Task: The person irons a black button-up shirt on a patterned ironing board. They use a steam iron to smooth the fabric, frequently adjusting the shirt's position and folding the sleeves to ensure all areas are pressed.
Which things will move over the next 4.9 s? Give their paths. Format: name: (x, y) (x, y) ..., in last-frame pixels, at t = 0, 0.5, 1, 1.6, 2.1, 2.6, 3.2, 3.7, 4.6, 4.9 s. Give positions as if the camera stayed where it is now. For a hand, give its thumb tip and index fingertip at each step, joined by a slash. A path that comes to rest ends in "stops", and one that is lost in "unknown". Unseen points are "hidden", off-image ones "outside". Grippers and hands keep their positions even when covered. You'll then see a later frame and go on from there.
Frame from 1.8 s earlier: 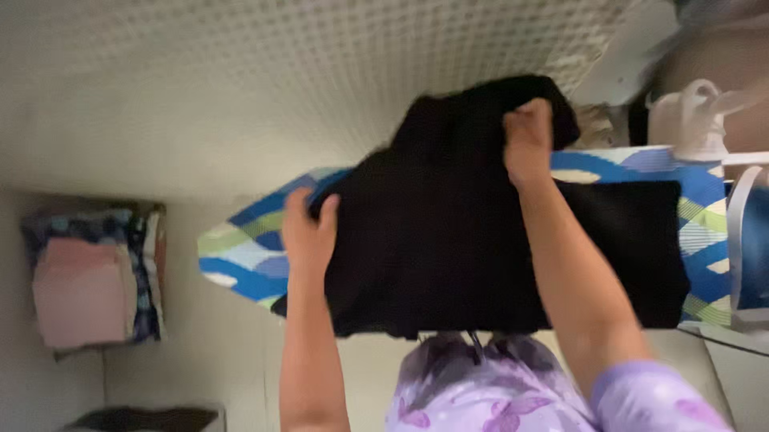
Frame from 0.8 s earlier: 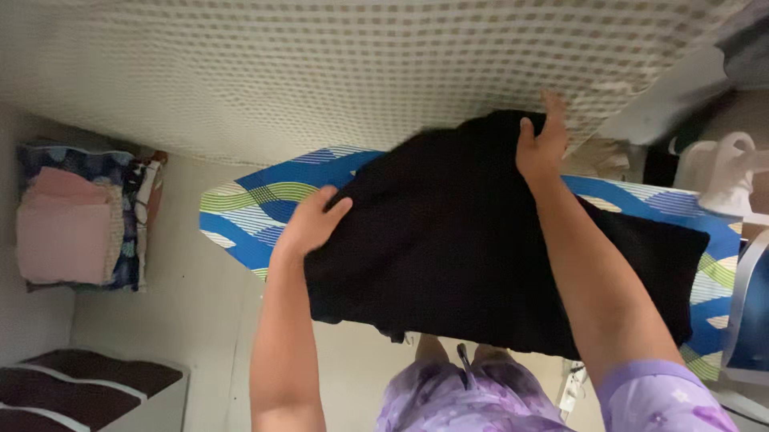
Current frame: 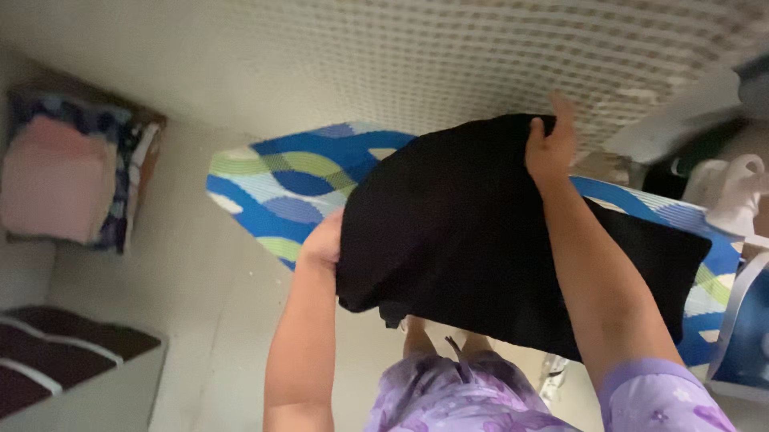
black shirt: (475, 240) (452, 254) (453, 253) (448, 255) (452, 248) (484, 273) (504, 288) (511, 298) (513, 314) (496, 294)
left hand: (365, 217)/(377, 199) (353, 206)/(355, 186) (311, 168)/(300, 170) (304, 161)/(289, 159) (306, 184)/(299, 170) (400, 213)/(380, 193) (365, 190)/(353, 184) (337, 153)/(328, 166) (400, 181)/(391, 174) (400, 160)/(385, 147)
right hand: (539, 121)/(556, 96) (517, 124)/(534, 100) (383, 221)/(380, 189) (393, 219)/(389, 199) (418, 226)/(413, 210) (608, 289)/(624, 286) (662, 298)/(697, 312) (730, 328)/(718, 342) outside (697, 330)/(691, 334)

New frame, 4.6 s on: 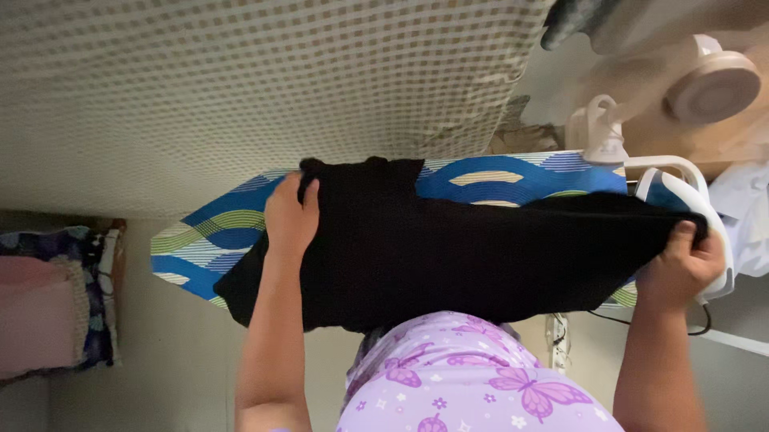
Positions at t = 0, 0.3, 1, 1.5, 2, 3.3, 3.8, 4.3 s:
black shirt: (421, 254) (417, 247) (411, 260) (406, 264) (398, 271) (468, 257) (498, 219) (498, 219)
blue and white steam iron: (687, 222) (687, 222) (687, 222) (687, 222) (687, 222) (687, 222) (685, 221) (747, 238)
left hand: (313, 181)/(306, 178) (309, 164)/(295, 158) (311, 256)/(298, 242) (371, 268)/(336, 236) (343, 261)/(330, 251) (515, 282)/(539, 246) (628, 274)/(681, 250) (646, 290)/(712, 272)
right hand: (683, 224)/(676, 219) (619, 226)/(619, 232) (610, 264)/(629, 255) (449, 290)/(443, 262) (433, 249)/(433, 231) (539, 273)/(554, 241) (686, 250)/(710, 215) (748, 281)/(758, 246)

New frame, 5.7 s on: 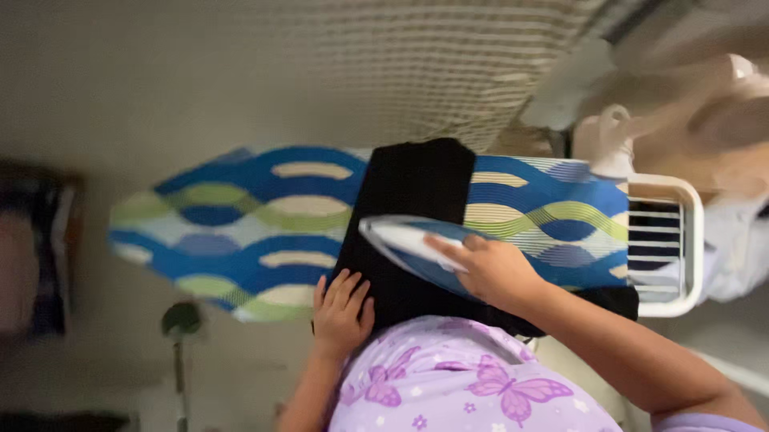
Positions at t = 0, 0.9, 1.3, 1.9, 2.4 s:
black shirt: (402, 276) (415, 248) (401, 240) (399, 226) (397, 236)
blue and white steam iron: (427, 250) (457, 205) (443, 234) (427, 237) (411, 217)
left hand: (369, 299)/(365, 284) (394, 290)/(388, 250) (392, 302)/(376, 260) (402, 307)/(385, 266) (403, 307)/(383, 267)
right hand: (459, 270)/(427, 234) (463, 222)/(466, 179) (457, 261)/(453, 222) (450, 265)/(438, 226) (445, 247)/(420, 205)

